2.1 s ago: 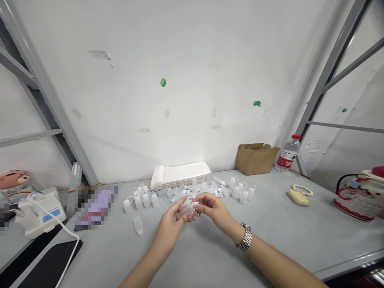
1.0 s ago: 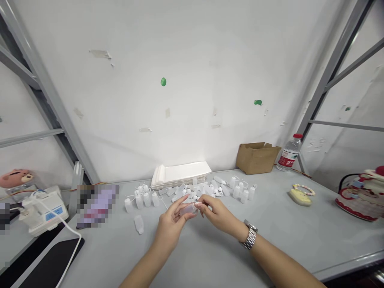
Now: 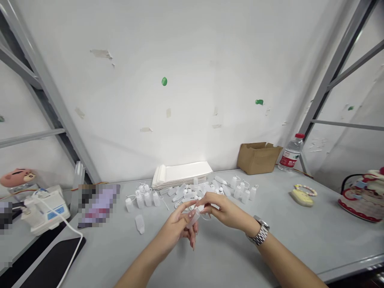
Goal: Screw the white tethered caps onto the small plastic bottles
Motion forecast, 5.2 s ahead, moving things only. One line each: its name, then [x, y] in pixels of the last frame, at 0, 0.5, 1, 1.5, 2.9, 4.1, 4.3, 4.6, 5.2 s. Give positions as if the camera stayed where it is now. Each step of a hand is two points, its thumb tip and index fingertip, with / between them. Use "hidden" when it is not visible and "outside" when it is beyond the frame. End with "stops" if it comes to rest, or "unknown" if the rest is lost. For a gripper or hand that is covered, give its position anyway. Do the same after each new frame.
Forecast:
small translucent bottle with tethered cap: [193, 218] [194, 209] [189, 213] [193, 208] [185, 205] [185, 205] [185, 206] [190, 212] [190, 211]
left hand: [195, 208]/[200, 203] [192, 217]/[195, 198] [194, 214]/[190, 193] [189, 216]/[194, 199] [191, 203]/[191, 199] [191, 204]/[190, 199] [191, 205]/[191, 199] [195, 212]/[195, 203] [195, 214]/[196, 205]
right hand: [204, 207]/[197, 210] [197, 197]/[207, 219] [199, 206]/[201, 213] [196, 201]/[203, 214] [205, 195]/[199, 195] [208, 192]/[202, 194] [207, 194]/[203, 196] [208, 192]/[207, 198] [206, 195]/[206, 202]

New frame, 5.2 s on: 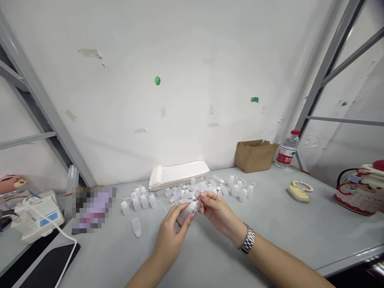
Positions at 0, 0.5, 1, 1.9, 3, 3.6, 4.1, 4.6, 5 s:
small translucent bottle with tethered cap: [187, 213] [187, 213] [187, 213] [187, 216] [186, 214] [184, 213] [187, 215] [197, 199] [226, 188]
left hand: [191, 215]/[192, 206] [191, 214]/[193, 206] [191, 214]/[193, 206] [192, 217]/[193, 211] [192, 214]/[193, 209] [183, 215]/[184, 199] [182, 218]/[188, 207] stops
right hand: [202, 195]/[203, 203] [201, 196]/[202, 203] [201, 196]/[200, 200] [197, 197]/[200, 204] [197, 196]/[197, 199] [192, 214]/[193, 213] [194, 214]/[198, 217] [203, 199]/[202, 197] [225, 178]/[226, 179]

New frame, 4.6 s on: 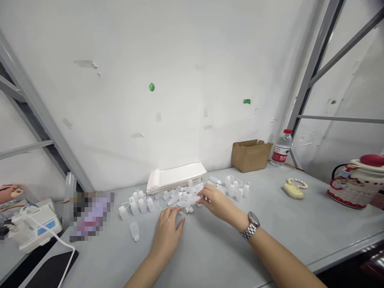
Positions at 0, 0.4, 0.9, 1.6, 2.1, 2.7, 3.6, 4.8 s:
small translucent bottle with tethered cap: [193, 200] [221, 188] hidden hidden hidden [247, 208] [251, 203] [247, 194]
right hand: [200, 200]/[198, 199] [221, 179]/[222, 180] [225, 185]/[224, 187] [232, 191]/[231, 193] [228, 182]/[233, 185] [230, 175]/[233, 180] [257, 205]/[260, 206] [253, 189]/[253, 186]

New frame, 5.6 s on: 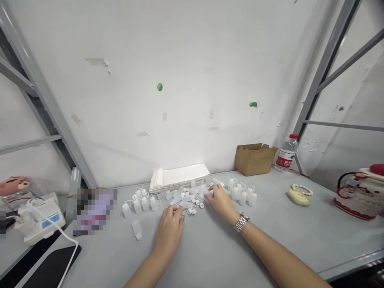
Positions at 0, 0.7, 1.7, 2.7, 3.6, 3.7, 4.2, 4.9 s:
small translucent bottle: [205, 191] [203, 186] [189, 205] stops
thin white tether strap: hidden [179, 208] [182, 209] [178, 204] [181, 206] [181, 206] [181, 217] [187, 214]
left hand: [181, 217]/[186, 210] [179, 206]/[181, 210] [175, 204]/[175, 198] [177, 202]/[176, 198] [178, 200]/[183, 201] [178, 199]/[183, 201] [183, 203]/[184, 201] [186, 203]/[186, 200]
right hand: [208, 194]/[209, 191] [206, 189]/[208, 192] [194, 208]/[198, 207] [193, 210]/[197, 208] [192, 211]/[197, 208] [192, 211]/[197, 208] [193, 211]/[197, 208] [196, 209]/[198, 209]

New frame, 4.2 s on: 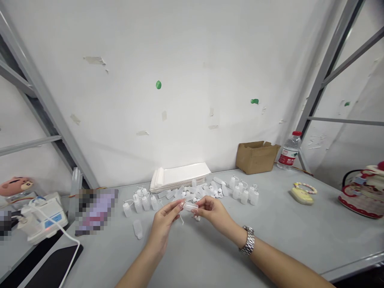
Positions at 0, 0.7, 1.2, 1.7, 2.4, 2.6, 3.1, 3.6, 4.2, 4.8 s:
small translucent bottle: [190, 206] [190, 207] [190, 207] [190, 207] [191, 204] [187, 207] [176, 206] [174, 204] [187, 219] [187, 209]
thin white tether strap: [182, 217] [187, 213] [184, 206] [185, 206] [187, 199] [183, 200] [175, 199] [175, 194] [197, 211] [193, 202]
small white bottle cap: [197, 219] [197, 219] [197, 219] [197, 219] [196, 219] [196, 218] [196, 218] [197, 212] [202, 195] [194, 206]
left hand: [183, 203]/[184, 200] [186, 203]/[186, 200] [186, 205]/[187, 198] [185, 204]/[185, 202] [191, 210]/[189, 196] [186, 204]/[187, 198] [173, 200]/[176, 199] [181, 202]/[177, 197] [192, 219]/[195, 211] [189, 213]/[181, 198]
right hand: [193, 210]/[197, 208] [196, 209]/[198, 208] [195, 209]/[198, 207] [194, 210]/[198, 208] [198, 202]/[195, 211] [195, 204]/[192, 216] [195, 221]/[197, 217] [197, 212]/[198, 212] [203, 194]/[201, 194] [194, 206]/[193, 204]

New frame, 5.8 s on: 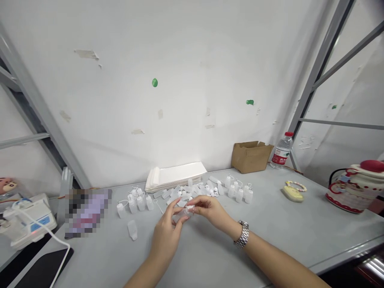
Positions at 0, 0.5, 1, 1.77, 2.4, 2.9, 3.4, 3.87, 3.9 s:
left hand: [184, 215]/[181, 199] [180, 216]/[182, 204] [183, 216]/[186, 208] [184, 220]/[193, 207] [185, 217]/[189, 212] [191, 218]/[193, 219] [185, 219]/[191, 211] [186, 216]/[188, 210] [186, 216]/[188, 210]
right hand: [191, 209]/[188, 206] [192, 212]/[191, 213] [191, 205]/[197, 218] [190, 205]/[197, 217] [192, 210]/[196, 215] [195, 212]/[193, 214] [191, 205]/[197, 219] [192, 209]/[189, 207] [192, 210]/[190, 208]

